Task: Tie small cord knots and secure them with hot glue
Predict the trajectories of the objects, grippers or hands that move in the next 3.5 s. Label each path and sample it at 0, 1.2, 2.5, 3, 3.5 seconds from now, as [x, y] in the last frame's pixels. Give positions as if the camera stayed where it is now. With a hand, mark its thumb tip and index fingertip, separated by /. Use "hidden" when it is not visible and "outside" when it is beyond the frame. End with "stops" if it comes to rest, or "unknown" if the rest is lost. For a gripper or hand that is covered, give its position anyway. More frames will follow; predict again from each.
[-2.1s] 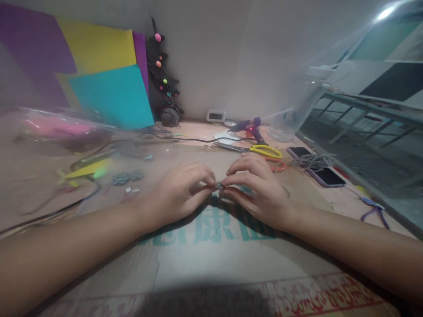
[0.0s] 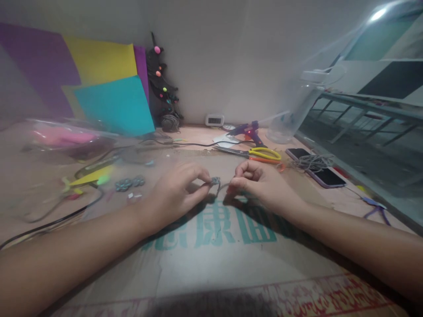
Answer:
small grey cord knot: [216, 181] [218, 182] [215, 187] [219, 192] [218, 193]
left hand: [208, 185]/[208, 184] [215, 183]/[213, 178] [208, 170]/[207, 176] [215, 187]/[215, 188] [215, 186]/[214, 185]
right hand: [227, 181]/[237, 182] [220, 185]/[220, 189] [220, 189]/[219, 194] [224, 195]/[225, 197] [223, 197]/[223, 198]

